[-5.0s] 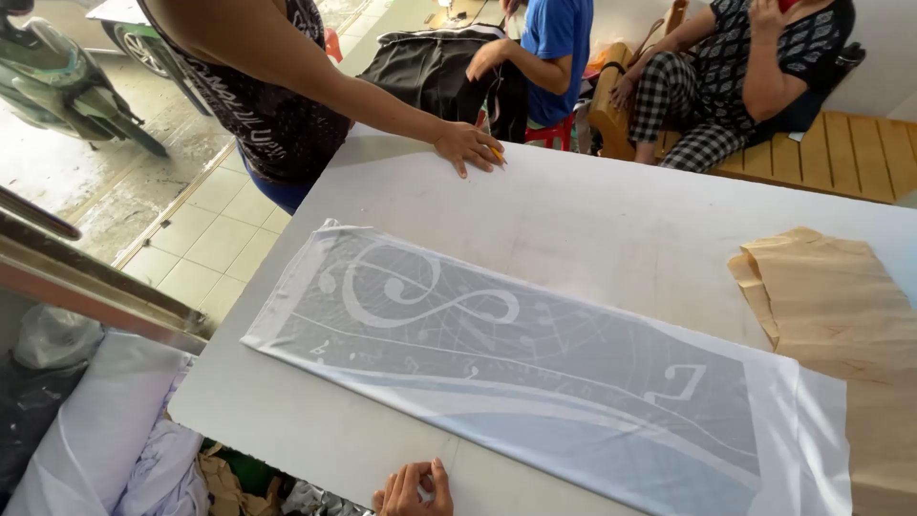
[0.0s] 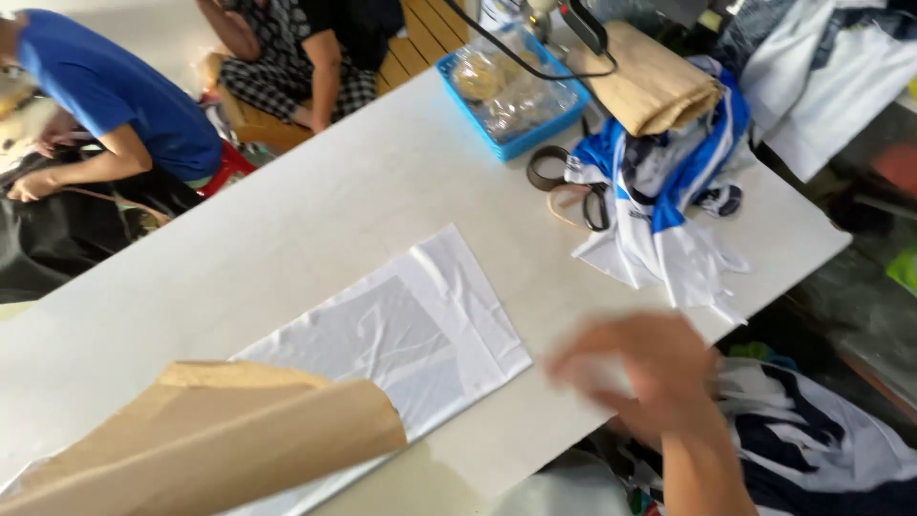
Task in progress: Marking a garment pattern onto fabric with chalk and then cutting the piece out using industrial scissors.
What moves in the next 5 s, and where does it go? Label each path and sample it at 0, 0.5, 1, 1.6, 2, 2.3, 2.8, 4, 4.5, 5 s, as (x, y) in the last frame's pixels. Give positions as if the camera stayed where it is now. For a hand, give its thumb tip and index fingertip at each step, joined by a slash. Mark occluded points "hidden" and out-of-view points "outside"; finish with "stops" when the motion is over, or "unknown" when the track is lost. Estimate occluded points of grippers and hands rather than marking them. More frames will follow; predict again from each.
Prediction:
wrinkled brown paper bodice pattern: (215, 441) (216, 500) outside (513, 354) (655, 226) (713, 231) (739, 158) (687, 159) (540, 255) (347, 384)
right hand: (513, 271)/(510, 262) (457, 285)/(447, 255) (439, 294)/(442, 260) (609, 255)/(554, 207) (794, 159)/(820, 153) (830, 141)/(843, 144) (808, 31)/(819, 43) unknown

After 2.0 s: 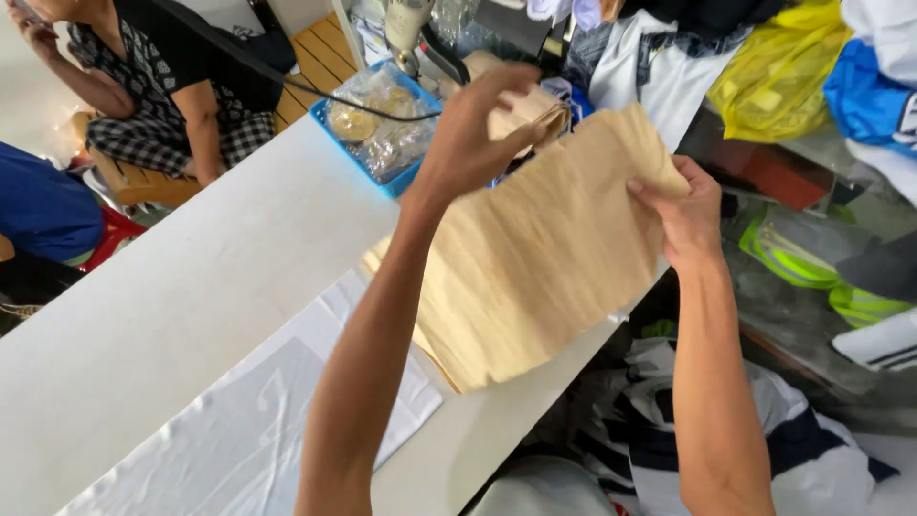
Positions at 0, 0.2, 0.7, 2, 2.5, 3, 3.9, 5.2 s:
wrinkled brown paper bodice pattern: (530, 258) (593, 246) (591, 184) (535, 199) (422, 309) (247, 479) (225, 502) (237, 494)
left hand: (538, 136)/(535, 93) (465, 250)/(458, 235) (524, 297)/(498, 282) (401, 275)/(400, 281) (188, 421)/(232, 416) outside outside outside
right hand: (630, 184)/(652, 174) (669, 154)/(680, 156) (621, 67)/(632, 76) unknown

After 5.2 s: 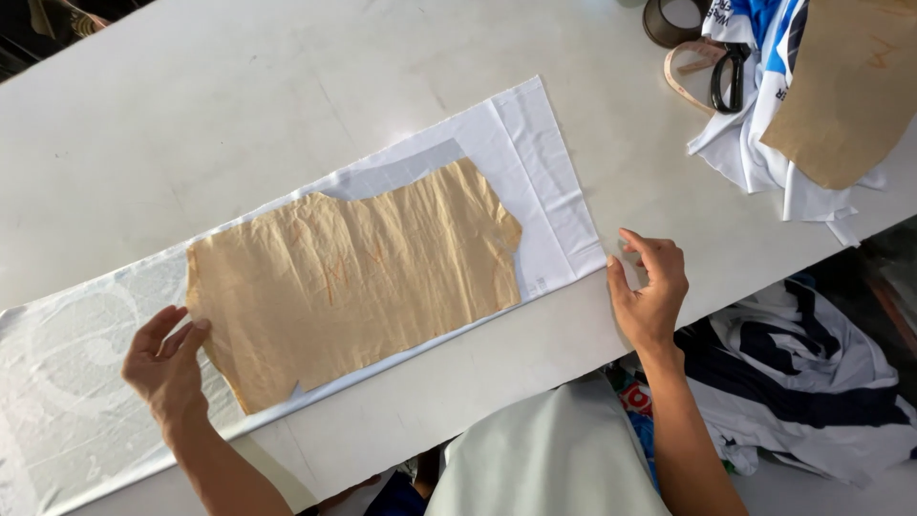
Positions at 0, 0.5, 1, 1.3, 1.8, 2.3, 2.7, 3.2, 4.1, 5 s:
left hand: (205, 322)/(177, 309) (209, 333)/(182, 320) (217, 342)/(185, 328) (208, 339)/(178, 330) (198, 342)/(179, 339) (211, 356)/(193, 350) stops
right hand: (615, 257)/(622, 235) (534, 280)/(532, 272) (495, 328)/(489, 297) (522, 292)/(524, 290) (506, 292)/(520, 295) (508, 289)/(521, 287) (510, 288)/(518, 286) (509, 290)/(517, 283) (510, 289)/(503, 259) (509, 288)/(503, 258)

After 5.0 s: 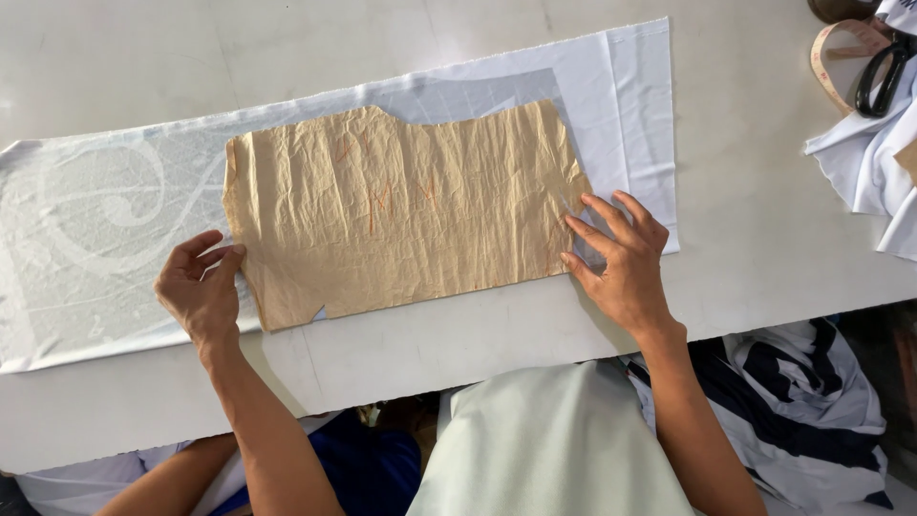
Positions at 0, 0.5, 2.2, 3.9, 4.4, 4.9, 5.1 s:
dark wooden drawer: hidden hidden hidden hidden (819, 337) (856, 351) (856, 351)
left hand: (241, 249)/(220, 236) (222, 265)/(208, 258) outside (625, 350)/(619, 355) (636, 346)/(625, 385) (627, 327)/(626, 366) (627, 326)/(626, 366)
right hand: (564, 254)/(568, 222) (566, 253)/(567, 224) (742, 292)/(738, 282) unknown

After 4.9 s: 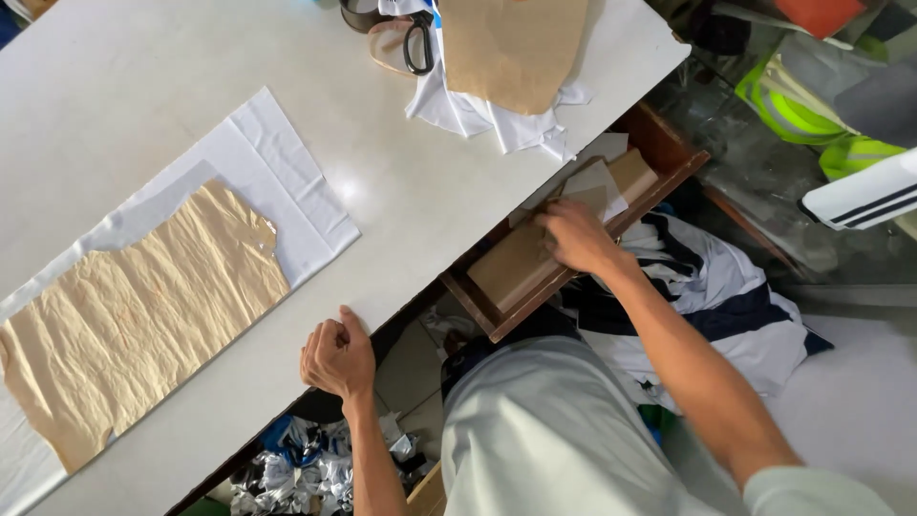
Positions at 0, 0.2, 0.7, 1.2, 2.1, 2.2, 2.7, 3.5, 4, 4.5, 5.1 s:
smooth brown paper sleeve pattern: (513, 46) (513, 46) (513, 46) (513, 46) (513, 46) (513, 46) (513, 46) (513, 46) outside outside outside
blue and white jersey fabric: (473, 112) (473, 112) (473, 112) (473, 112) (473, 112) (473, 112) (473, 112) (473, 112) (473, 112) (504, 27) outside
left hand: (338, 315)/(350, 348) (336, 315)/(349, 348) (338, 312)/(350, 344) (338, 309)/(350, 344) (335, 311)/(350, 344) (332, 314)/(350, 347) (335, 313)/(351, 346) (333, 309)/(353, 342) (436, 222)/(423, 218) (473, 37)/(460, 57) outside
right hand: (546, 247)/(538, 232) (552, 244)/(529, 225) (585, 234)/(554, 236) (574, 218)/(578, 218) (564, 219)/(584, 204) (567, 196)/(584, 147) (605, 203)/(588, 193) (596, 159)/(597, 150) (551, 7)/outside outside outside

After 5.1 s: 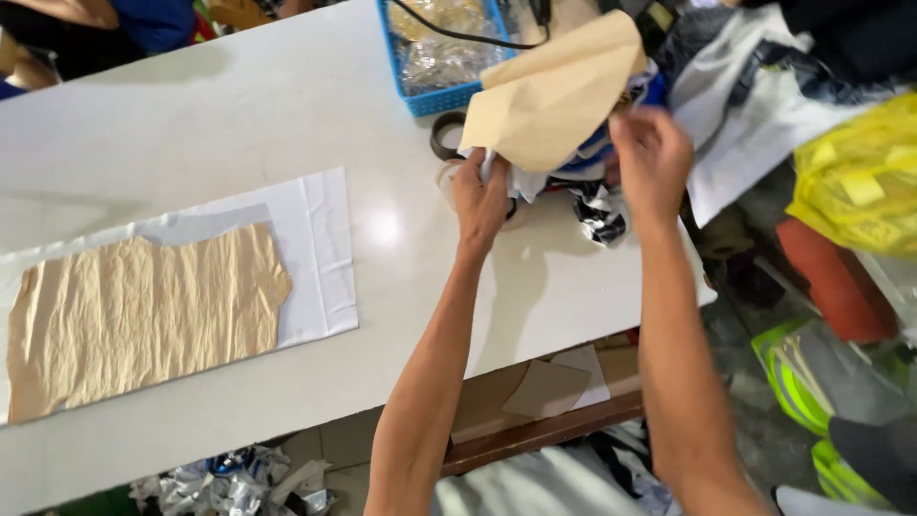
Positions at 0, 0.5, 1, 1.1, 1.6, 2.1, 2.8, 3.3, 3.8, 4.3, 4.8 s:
blue and white jersey fabric: (566, 172) (559, 208) (518, 239) stops
orange tailor's chalk: hidden hidden hidden hidden hidden hidden (583, 305) (297, 385) (257, 368) (253, 356) (240, 352)
left hand: (502, 157)/(507, 159) (524, 240)/(513, 215) (459, 352)/(457, 350) (460, 352)/(457, 350) (456, 360)/(458, 358) (454, 359)/(457, 358) (282, 379)/(286, 374) (214, 336)/(215, 329) (225, 335)/(227, 324) (232, 341)/(235, 325) (239, 344)/(242, 325)
right hand: (605, 127)/(611, 126) (546, 226)/(548, 217) (547, 233)/(549, 216) (546, 240)/(548, 220) (564, 244)/(568, 221) (575, 268)/(570, 234) (579, 310)/(581, 313) (292, 380)/(291, 392) (248, 366)/(255, 393) (239, 352)/(259, 365) (238, 351)/(240, 365)

